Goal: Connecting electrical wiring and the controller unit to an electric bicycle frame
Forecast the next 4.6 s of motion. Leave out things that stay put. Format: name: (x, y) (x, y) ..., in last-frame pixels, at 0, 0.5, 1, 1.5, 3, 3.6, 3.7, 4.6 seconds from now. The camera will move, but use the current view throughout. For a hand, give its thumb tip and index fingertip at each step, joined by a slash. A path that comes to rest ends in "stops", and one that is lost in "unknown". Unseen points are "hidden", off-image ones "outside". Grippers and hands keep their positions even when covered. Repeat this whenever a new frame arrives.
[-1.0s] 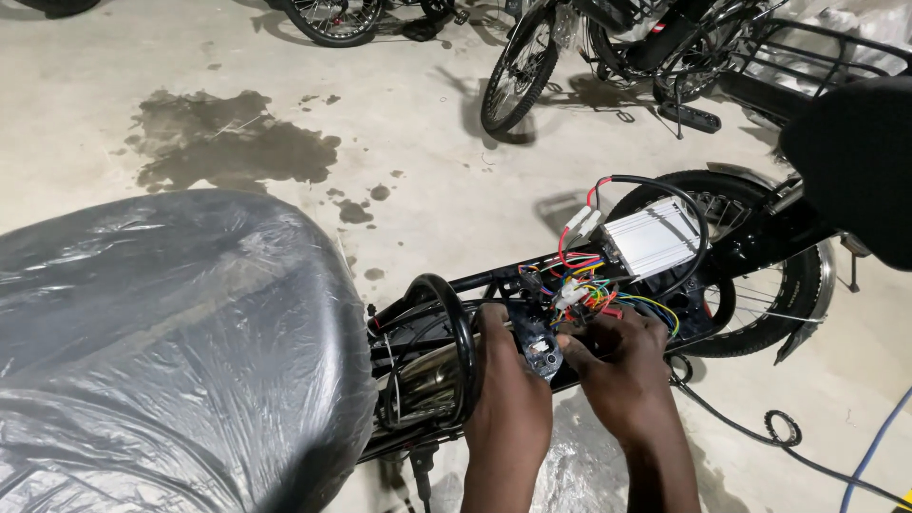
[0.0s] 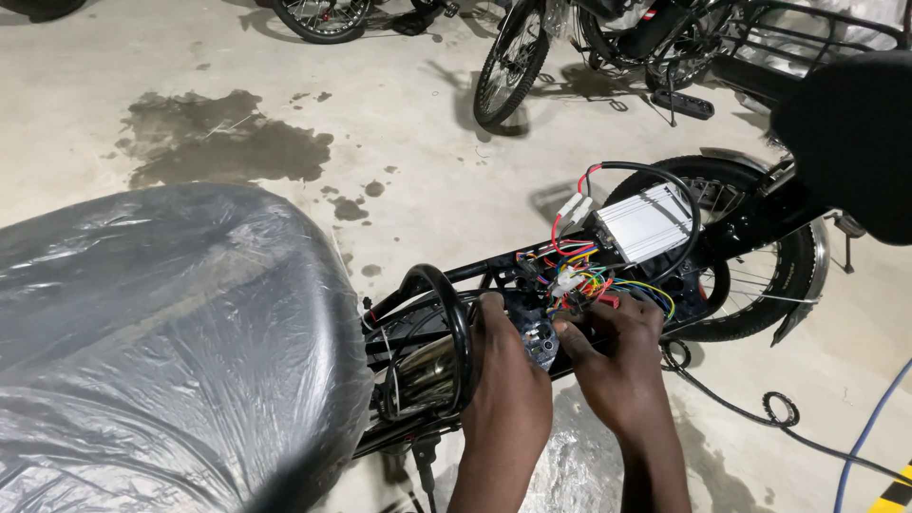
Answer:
bundle of multicolored wires with connectors: (584, 282) (578, 279) (578, 277) (579, 284) (585, 283) (595, 296) (597, 296) (589, 275)
left hand: (518, 366)/(501, 294) (517, 386)/(491, 290) (538, 387)/(500, 318) (492, 426)/(517, 418) (527, 456)/(533, 458) (561, 306)/(579, 268) (568, 310)/(585, 274) (604, 276)/(621, 262)
right hand: (557, 325)/(555, 317) (554, 322)/(557, 324) (559, 317)/(562, 322) (595, 321)/(589, 322) (660, 316)/(671, 309) (657, 327)/(664, 295) (653, 327)/(659, 292) (644, 312)/(619, 267)

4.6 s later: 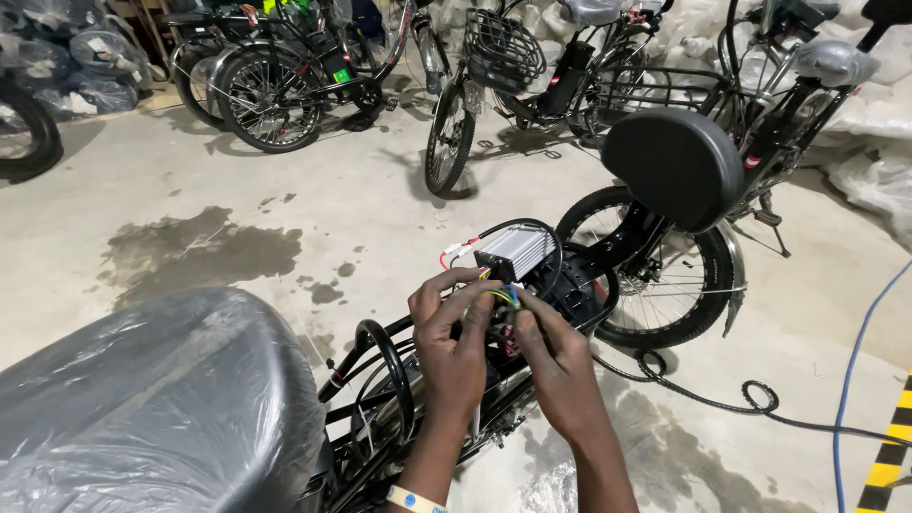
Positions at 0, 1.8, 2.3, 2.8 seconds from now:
silver controller box: (516, 251) hidden hidden (449, 229)
bundle of multicolored wires with connectors: (499, 301) (475, 290) (475, 290) (475, 282)
left hand: (486, 296)/(497, 284) (381, 423)/(420, 390) unknown
right hand: (522, 317)/(510, 289) (479, 193)/(484, 180) (424, 262)/(468, 275) (440, 229)/(457, 231)

